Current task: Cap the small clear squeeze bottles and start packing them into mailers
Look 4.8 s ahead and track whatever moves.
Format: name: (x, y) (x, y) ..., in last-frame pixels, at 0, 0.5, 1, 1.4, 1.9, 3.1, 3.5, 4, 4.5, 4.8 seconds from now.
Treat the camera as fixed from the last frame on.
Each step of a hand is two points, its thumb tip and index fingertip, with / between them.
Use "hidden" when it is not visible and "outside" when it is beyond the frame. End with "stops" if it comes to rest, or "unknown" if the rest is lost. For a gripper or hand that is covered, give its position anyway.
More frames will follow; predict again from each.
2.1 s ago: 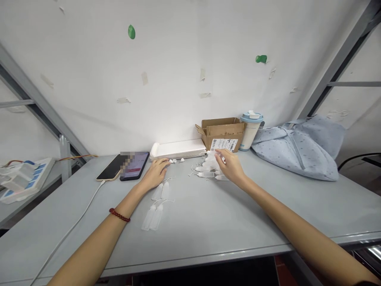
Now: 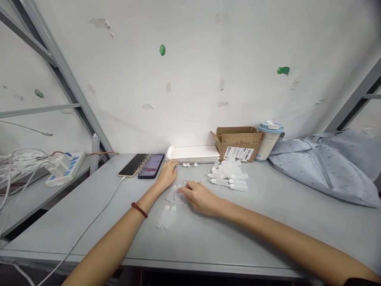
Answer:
small clear squeeze bottle: (179, 191) (183, 190) (203, 182) (203, 176) (200, 182) (203, 185) (204, 185) (206, 184) stops
white needle-tip bottle cap: (177, 164) (177, 167) (175, 173) (192, 176) (194, 176) (198, 182) (199, 183) (202, 183) stops
left hand: (174, 169)/(180, 165) (177, 170)/(181, 169) (177, 173)/(178, 174) (194, 176)/(195, 177) (195, 178)/(200, 173) (200, 182)/(201, 184) (202, 182)/(200, 188) (202, 181)/(202, 184) (204, 182)/(201, 192) (203, 185)/(204, 188)
right hand: (186, 196)/(178, 193) (185, 195)/(184, 198) (205, 192)/(200, 192) (207, 188)/(202, 187) (206, 194)/(199, 194) (204, 190)/(204, 182) (205, 189)/(203, 184) (206, 183)/(204, 188) stops

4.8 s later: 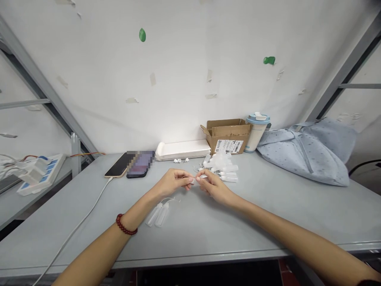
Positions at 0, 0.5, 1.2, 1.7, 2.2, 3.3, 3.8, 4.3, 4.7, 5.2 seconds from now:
left hand: (195, 179)/(196, 183) (196, 175)/(193, 188) (197, 183)/(195, 189) (196, 178)/(193, 190) (194, 171)/(192, 187) (197, 174)/(190, 190) (198, 178)/(195, 190) (197, 175)/(194, 188) (196, 172)/(196, 188) (196, 177)/(191, 192)
right hand: (197, 177)/(198, 180) (198, 177)/(198, 180) (198, 175)/(202, 180) (198, 177)/(199, 177) (200, 180)/(198, 174) (202, 182)/(203, 181) (203, 179)/(202, 183) (200, 178)/(206, 188) (202, 180)/(197, 174) (202, 182)/(196, 178)

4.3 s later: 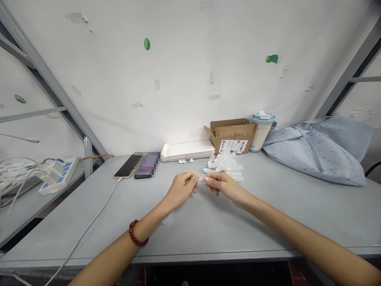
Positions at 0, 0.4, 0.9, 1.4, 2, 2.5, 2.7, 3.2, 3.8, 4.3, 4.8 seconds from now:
small clear squeeze bottle: (204, 180) (205, 178) (206, 180) (207, 179) (209, 175) (221, 157) (221, 158) hidden hidden hidden hidden
small clear squeeze bottle: hidden hidden hidden hidden hidden (170, 190) (170, 190) (170, 190) (170, 190) (171, 191) (186, 179)
white needle-tip bottle cap: (199, 179) (199, 177) (200, 180) (201, 179) (203, 176) (213, 155) (213, 157) hidden hidden hidden hidden
white needle-tip bottle cap: (180, 161) (180, 161) (180, 161) (180, 161) (180, 161) (180, 161) (180, 161) (184, 162) (177, 167) stops
left hand: (201, 175)/(198, 188) (200, 171)/(200, 188) (201, 176)/(196, 191) (201, 179)/(199, 190) (201, 177)/(198, 187) (179, 168)/(183, 165) (179, 168)/(184, 163) (182, 166)/(186, 164) (174, 169)/(180, 168) (171, 171)/(179, 169) (175, 170)/(179, 167)
right hand: (204, 178)/(210, 188) (206, 179)/(201, 174) (206, 182)/(201, 178) (206, 176)/(214, 188) (207, 172)/(218, 183) (222, 160)/(218, 152) (225, 161)/(222, 152) (200, 194)/(193, 188) (196, 205)/(189, 199) (173, 193)/(169, 189) (185, 187)/(183, 188)

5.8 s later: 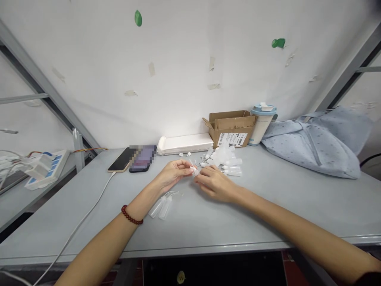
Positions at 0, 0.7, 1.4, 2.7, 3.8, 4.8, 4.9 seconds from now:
right hand: (200, 183)/(195, 184) (202, 184)/(197, 193) stops

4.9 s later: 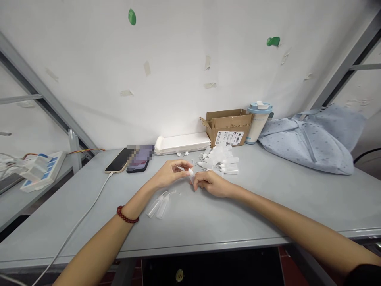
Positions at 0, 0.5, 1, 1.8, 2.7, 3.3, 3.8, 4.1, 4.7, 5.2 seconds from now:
small clear squeeze bottle: (192, 179) (195, 171) (199, 169) (199, 167) (197, 170) (198, 169) (198, 170) (198, 171) stops
left hand: (192, 173)/(193, 169) (190, 169)/(190, 171) (191, 167)/(191, 179) (193, 167)/(193, 178) (193, 168)/(192, 180) (192, 166)/(193, 178) (194, 168)/(191, 180) (193, 168)/(188, 182) (193, 173)/(192, 181) (207, 187)/(212, 186)
right hand: (200, 183)/(196, 192) (198, 175)/(195, 170) (200, 171)/(196, 166) (201, 168)/(198, 169) (198, 171)/(195, 169) (198, 168)/(200, 178) (199, 166)/(204, 177) (198, 171)/(195, 172) (198, 168)/(210, 178) (200, 183)/(201, 186)

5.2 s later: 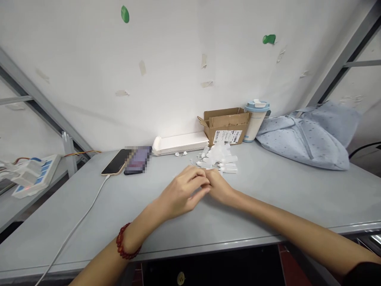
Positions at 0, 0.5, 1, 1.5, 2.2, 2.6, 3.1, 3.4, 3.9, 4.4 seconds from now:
small clear squeeze bottle: (196, 173) (194, 174) (197, 171) (198, 170) (198, 168) (199, 168) (201, 166) (200, 168) (207, 155) (211, 155)
white needle-tip bottle cap: (190, 172) (189, 173) (191, 169) (193, 168) (193, 166) (193, 167) (195, 165) (195, 167) (201, 152) (204, 155)
left hand: (206, 188)/(211, 187) (221, 210)/(228, 207) (220, 210)/(230, 200) (213, 200)/(221, 188) (210, 195)/(219, 188) (213, 204)/(219, 194) (208, 188)/(218, 184) (213, 201)/(223, 190) (178, 162)/(181, 162) (181, 165)/(183, 156)
right hand: (200, 183)/(200, 186) (194, 175)/(203, 183) (195, 172)/(205, 178) (197, 172)/(206, 179) (200, 174)/(201, 176) (199, 172)/(203, 174) (205, 175)/(203, 175) (204, 176)/(204, 176) (206, 158)/(206, 156) (206, 160)/(204, 155)

